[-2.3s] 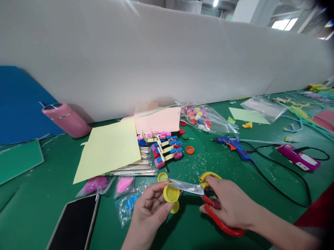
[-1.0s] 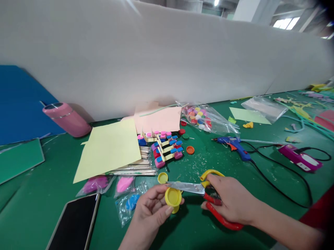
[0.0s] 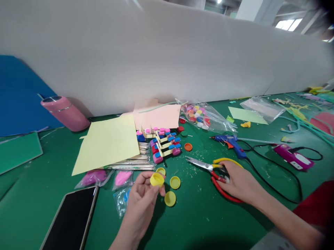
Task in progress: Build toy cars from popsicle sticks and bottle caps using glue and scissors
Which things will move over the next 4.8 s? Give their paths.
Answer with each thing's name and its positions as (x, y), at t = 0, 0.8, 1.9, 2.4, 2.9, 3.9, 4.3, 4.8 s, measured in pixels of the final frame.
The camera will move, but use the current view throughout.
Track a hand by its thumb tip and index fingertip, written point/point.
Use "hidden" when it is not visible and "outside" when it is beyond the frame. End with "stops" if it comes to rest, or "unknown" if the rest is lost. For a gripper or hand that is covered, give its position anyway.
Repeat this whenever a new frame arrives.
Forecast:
red and yellow handled scissors: (217, 172) (218, 171) (218, 171) (215, 169) (215, 169) (195, 184) (195, 183) (196, 186)
yellow bottle cap: (157, 180) (164, 188) hidden (166, 186) (166, 186) hidden hidden hidden
yellow bottle cap: (161, 172) (161, 172) (176, 179) (164, 174) (158, 174) (159, 177) stops
left hand: (160, 183)/(156, 175) (168, 192)/(166, 189) (178, 182)/(179, 174) (164, 174)/(165, 169) (157, 175)/(162, 173) (156, 176)/(159, 179) (156, 176)/(156, 182) (156, 178)/(156, 184)
right hand: (217, 177)/(218, 167) (177, 177)/(172, 168) (180, 185)/(179, 188) (222, 176)/(218, 166) (221, 180)/(218, 166) (203, 195)/(199, 176) (203, 193)/(199, 174) (201, 192)/(197, 180)

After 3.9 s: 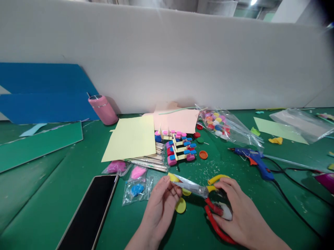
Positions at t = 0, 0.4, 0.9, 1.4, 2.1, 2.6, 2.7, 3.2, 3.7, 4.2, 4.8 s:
red and yellow handled scissors: (209, 195) (209, 194) (210, 197) (214, 195) (211, 203) (212, 203) (212, 202) (211, 202) (212, 199) (209, 200) (211, 202)
yellow bottle cap: (174, 179) (174, 179) (173, 179) (170, 181) (178, 181) (180, 181) (180, 181) (179, 181) (179, 181) (178, 181) (180, 182)
left hand: (171, 177)/(173, 180) (171, 177)/(171, 183) (171, 179)/(170, 185) (167, 178)/(169, 183) (179, 183)/(180, 178) (178, 184)/(181, 182) (177, 184)/(181, 182) (177, 183)/(180, 180) (177, 183)/(180, 181) (178, 183)/(179, 180) (182, 187)/(181, 181)
right hand: (216, 209)/(214, 187) (217, 207)/(214, 186) (215, 205)/(211, 192) (210, 205)/(212, 204) (213, 233)/(212, 204) (209, 222)/(213, 203) (209, 219)/(214, 204) (209, 214)/(215, 210) (208, 214)/(215, 207) (207, 218)/(211, 202) (207, 216)/(216, 208)

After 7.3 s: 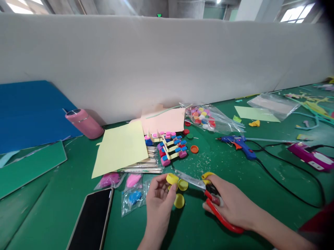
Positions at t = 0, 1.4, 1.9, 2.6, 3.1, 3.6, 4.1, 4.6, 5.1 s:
red and yellow handled scissors: (208, 189) (207, 192) (206, 194) stops
right hand: (205, 204)/(207, 189) (203, 207)/(212, 196) (202, 208)/(210, 198) (205, 212)/(211, 201) (203, 209)/(212, 199) (207, 210)/(210, 193) (205, 209)/(212, 197) (204, 213)/(210, 202) (205, 212)/(211, 200)

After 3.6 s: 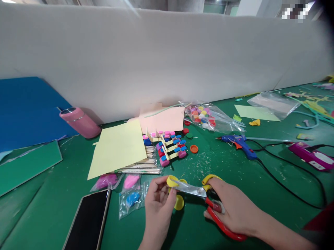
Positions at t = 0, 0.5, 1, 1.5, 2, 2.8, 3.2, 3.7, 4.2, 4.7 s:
red and yellow handled scissors: (208, 195) (207, 195) (208, 198) (208, 197) (209, 197) (209, 196) (211, 188) (209, 195) (209, 195) (210, 189)
right hand: (207, 212)/(210, 195) (205, 212)/(212, 199) (204, 216)/(211, 204) (206, 215)/(211, 202) (206, 213)/(212, 201) (205, 210)/(213, 200) (207, 201)/(212, 192) (209, 212)/(209, 194) (206, 211)/(214, 199) (206, 202)/(213, 195)

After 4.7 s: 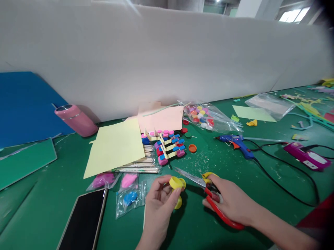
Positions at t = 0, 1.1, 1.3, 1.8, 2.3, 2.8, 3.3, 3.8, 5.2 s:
red and yellow handled scissors: (208, 187) (209, 191) (207, 194) (206, 189) (208, 196) (209, 194) (211, 194) (211, 193) (206, 196)
left hand: (180, 188)/(173, 180) (178, 189)/(170, 181) (177, 189)/(170, 181) (177, 189)/(170, 182) (174, 190)/(168, 183) (173, 187)/(165, 174) (173, 183)/(175, 175) (177, 186)/(173, 176) (177, 189)/(169, 178)
right hand: (203, 201)/(211, 194) (206, 207)/(209, 194) (206, 212)/(208, 194) (202, 202)/(209, 196) (206, 214)/(210, 200) (204, 211)/(213, 202) (206, 207)/(213, 198) (206, 206)/(213, 201) (203, 211)/(208, 197)

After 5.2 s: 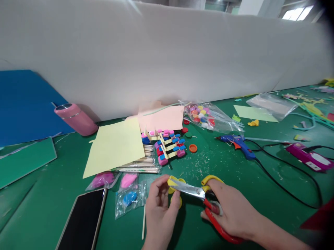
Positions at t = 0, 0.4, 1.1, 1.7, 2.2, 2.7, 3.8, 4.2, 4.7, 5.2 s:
red and yellow handled scissors: (207, 197) (206, 195) (206, 191) (205, 196) (205, 195) (208, 190) (211, 194) (211, 196) (211, 196) (210, 199)
right hand: (204, 213)/(209, 198) (202, 210)/(211, 198) (202, 207)/(211, 199) (203, 216)/(209, 200) (199, 212)/(208, 199) (205, 205)/(210, 193) (209, 212)/(212, 195) (210, 214)/(216, 201) (209, 213)/(219, 202) (207, 218)/(216, 206)

